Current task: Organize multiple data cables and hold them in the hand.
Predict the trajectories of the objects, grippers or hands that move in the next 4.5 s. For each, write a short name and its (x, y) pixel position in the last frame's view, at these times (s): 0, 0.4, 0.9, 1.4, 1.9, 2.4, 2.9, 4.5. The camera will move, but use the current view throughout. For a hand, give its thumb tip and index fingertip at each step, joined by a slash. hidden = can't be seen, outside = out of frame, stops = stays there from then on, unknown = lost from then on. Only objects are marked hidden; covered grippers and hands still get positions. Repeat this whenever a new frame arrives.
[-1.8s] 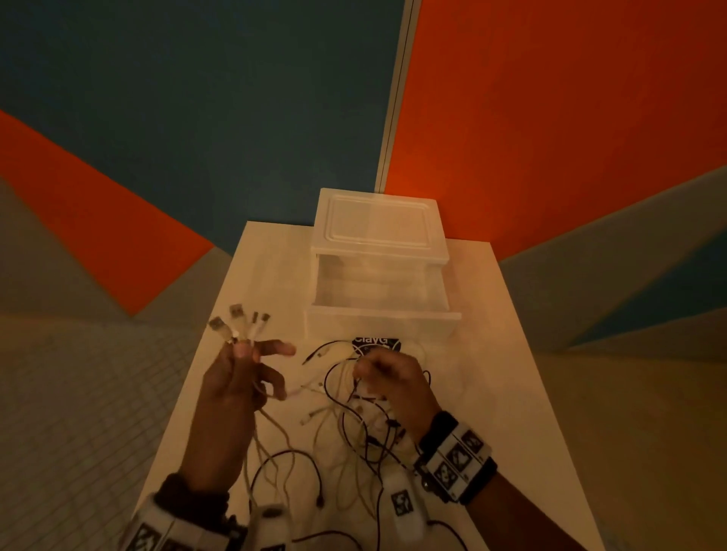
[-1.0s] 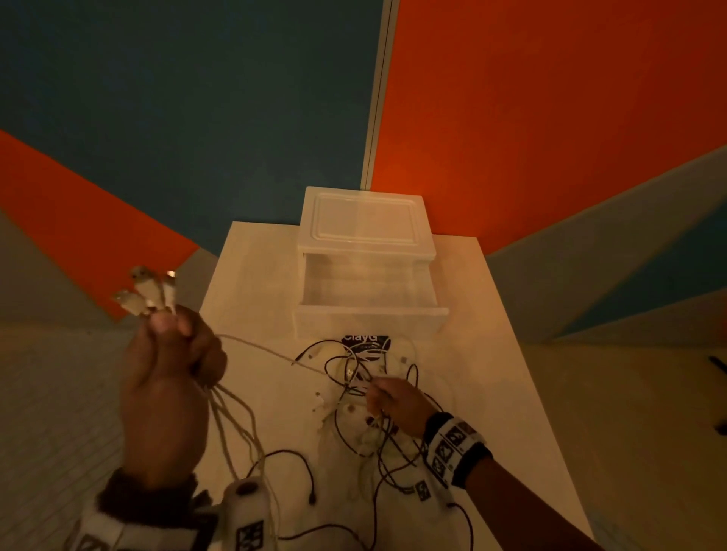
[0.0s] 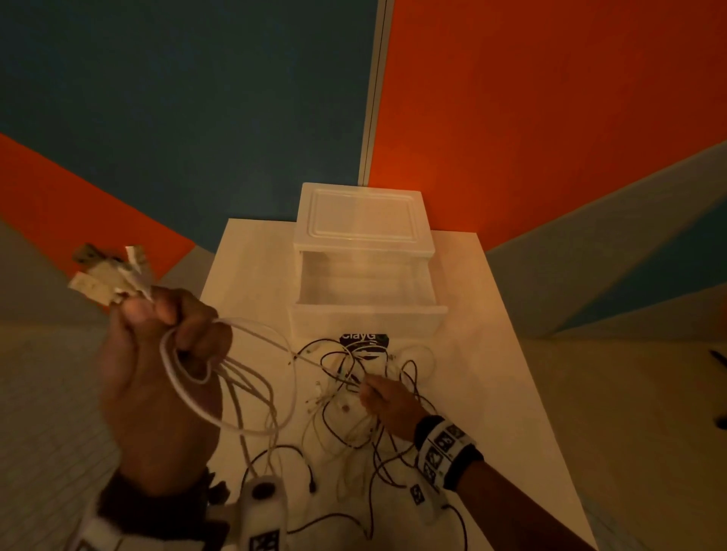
bundle of data cables: (139, 304) (259, 333) (286, 347) (316, 358) (289, 345) (307, 350) (317, 354) (287, 391)
white USB cable: (284, 352) (341, 394) (369, 401) (351, 421) (398, 394) (342, 396) (348, 383) hidden
left hand: (141, 289)/(191, 296) (257, 325)/(279, 349) (288, 343)/(300, 369) (317, 358)/(343, 376) (292, 344)/(308, 368) (307, 346)/(323, 371) (316, 355)/(342, 362) (293, 396)/(298, 432)
right hand: (364, 386)/(366, 406) (389, 315)/(378, 336) (423, 316)/(428, 312) (356, 394)/(357, 422) (462, 362)/(455, 359) (354, 362)/(363, 377) (325, 332)/(329, 356) (433, 548)/(416, 490)

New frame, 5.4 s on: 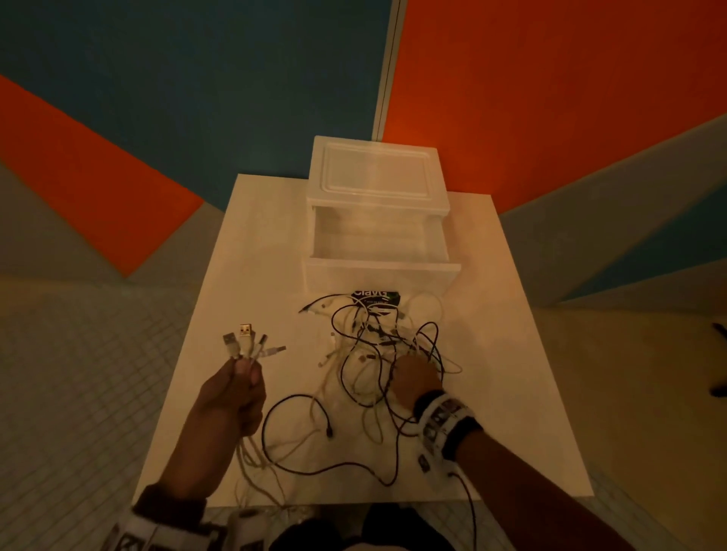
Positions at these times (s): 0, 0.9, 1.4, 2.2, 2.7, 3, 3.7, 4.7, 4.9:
bundle of data cables: (245, 364) (333, 301) (351, 304) (319, 280) (341, 274) (354, 271) (276, 285) (334, 298) (334, 299)
thick black USB cable: (409, 381) (422, 337) (395, 352) (423, 285) (406, 279) (396, 284) (431, 213) (384, 374) (390, 379)
left hand: (246, 360)/(256, 380) (341, 295)/(350, 310) (358, 299)/(377, 313) (323, 283)/(339, 298) (347, 269)/(371, 281) (362, 267)/(382, 289) (279, 284)/(301, 292) (336, 301)/(363, 284) (343, 296)/(363, 294)
right hand: (399, 373)/(401, 371) (416, 291)/(407, 309) (367, 322)/(366, 342) (411, 295)/(405, 314) (386, 317)/(384, 336) (377, 314)/(372, 330) (601, 250)/(592, 249) (346, 287)/(350, 316) (344, 289)/(355, 326)

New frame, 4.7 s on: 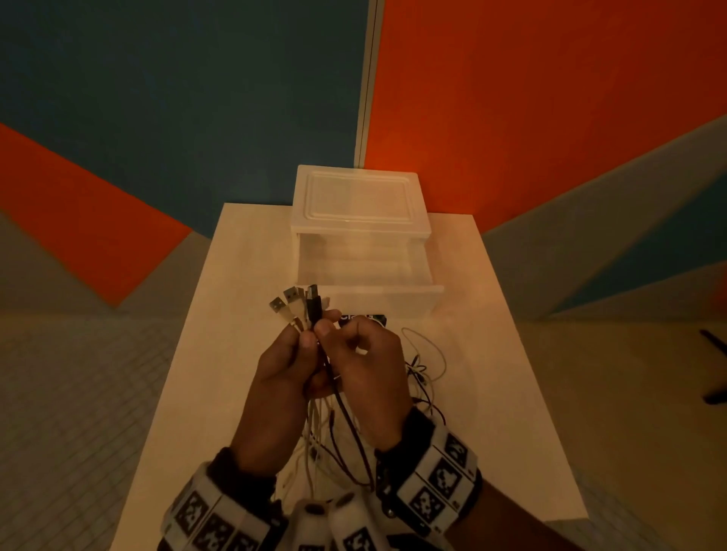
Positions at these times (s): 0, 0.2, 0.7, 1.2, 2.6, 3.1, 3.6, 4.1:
bundle of data cables: (308, 332) (307, 334) (185, 297) (273, 389) (139, 407) (297, 370) (266, 341) (214, 315)
thick black USB cable: (346, 415) (349, 420) (309, 410) (294, 484) (176, 533) hidden hidden hidden
black USB cable: (392, 404) (392, 404) (392, 404) (392, 404) (370, 391) (323, 372) (327, 329) (288, 387)
left hand: (310, 335)/(338, 316) (316, 330)/(337, 327) (201, 298)/(209, 309) (285, 397)/(288, 416) (145, 394)/(175, 401) (304, 371)/(323, 391) (276, 352)/(286, 357) (221, 321)/(234, 336)
right hand: (320, 321)/(325, 349) (317, 324)/(330, 358) (383, 451)/(392, 476) (319, 512)/(291, 448) (348, 388)/(337, 379) (343, 340)/(342, 348) (349, 406)/(339, 369) (387, 353)/(382, 367)

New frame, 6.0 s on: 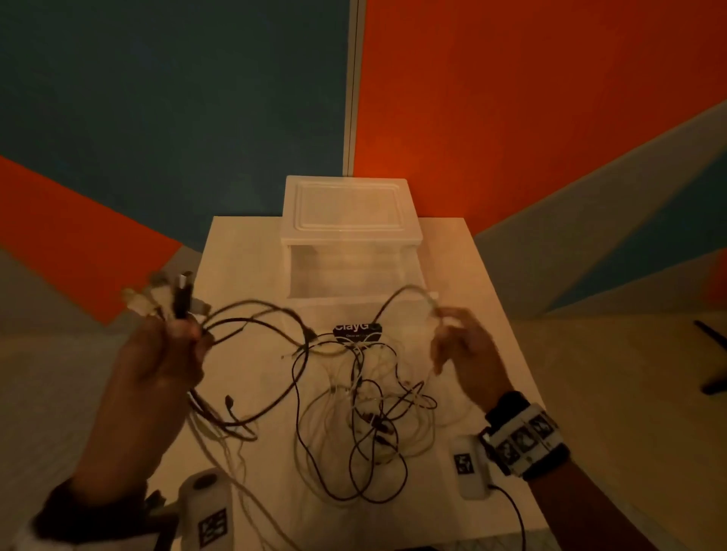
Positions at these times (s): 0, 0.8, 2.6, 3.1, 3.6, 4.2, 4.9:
bundle of data cables: (176, 322) (274, 343) (141, 320) (280, 398) (209, 391) (205, 412) (209, 400)
black USB cable: (295, 335) (314, 425) (354, 519) (319, 513) (267, 519) hidden hidden
white data cable: hidden hidden (325, 450) (325, 450) (325, 450) (325, 450) (292, 407)
left hand: (185, 320)/(199, 341) (285, 342)/(309, 330) (150, 319)/(161, 317) (285, 406)/(291, 418) (202, 400)/(213, 416) (206, 413)/(220, 417) (215, 404)/(223, 413)
right hand: (441, 328)/(431, 326) (264, 331)/(284, 335) unknown

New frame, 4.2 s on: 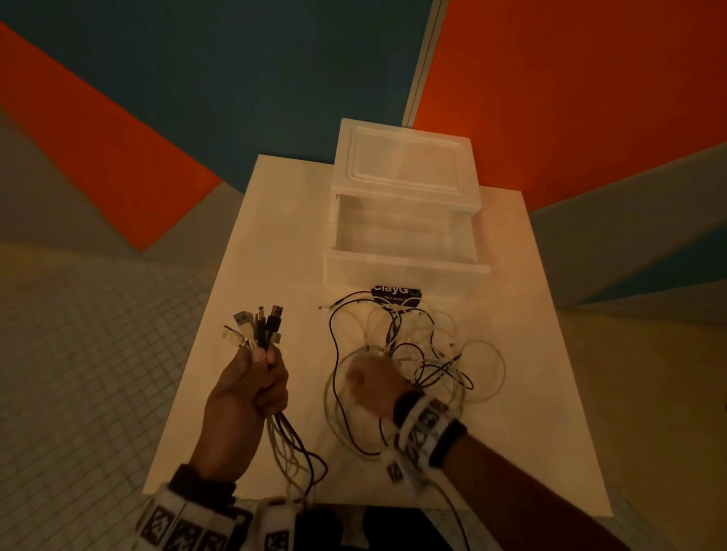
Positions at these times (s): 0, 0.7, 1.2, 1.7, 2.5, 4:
bundle of data cables: (260, 350) (264, 339) (328, 314) (355, 317) (368, 313) (308, 285)
white data cable: (358, 409) (366, 370) (433, 267) (441, 252) (419, 318) (428, 378)
left hand: (261, 351)/(274, 358) (271, 343)/(277, 354) (316, 297)/(348, 313) (356, 316)/(373, 334) (363, 301)/(382, 315) (311, 281)/(334, 302)
right hand: (359, 382)/(350, 379) (394, 304)/(385, 294) (418, 299)/(416, 317) (396, 276)/(390, 282) (374, 322)/(374, 326) (375, 365)/(378, 395)

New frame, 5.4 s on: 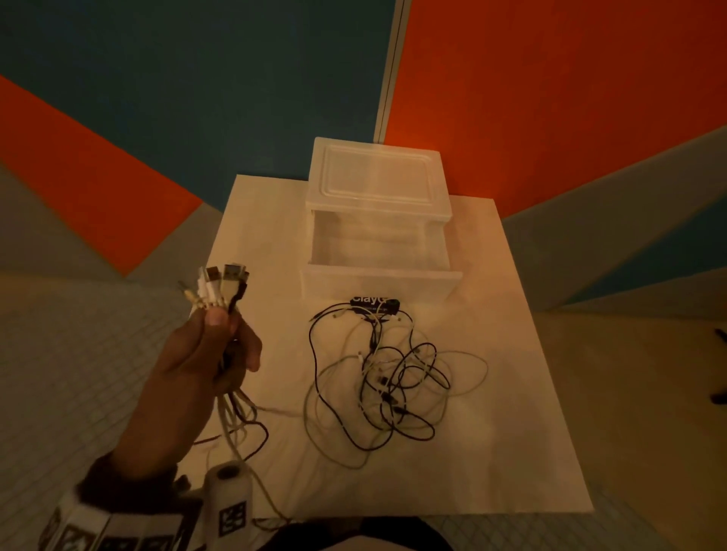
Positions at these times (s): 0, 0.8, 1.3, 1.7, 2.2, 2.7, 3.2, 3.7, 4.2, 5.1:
bundle of data cables: hidden hidden (249, 359) (252, 360) (248, 363) (231, 346) (238, 346) (251, 349) (258, 332) (151, 317)
thin black cable: (384, 386) (384, 386) (384, 386) (384, 386) (361, 373) (368, 293) (367, 340) (373, 389) (418, 331) (367, 345)
thin white cable: (358, 403) (358, 403) (358, 403) (358, 403) (344, 387) (391, 277) (400, 328) (355, 391) stops

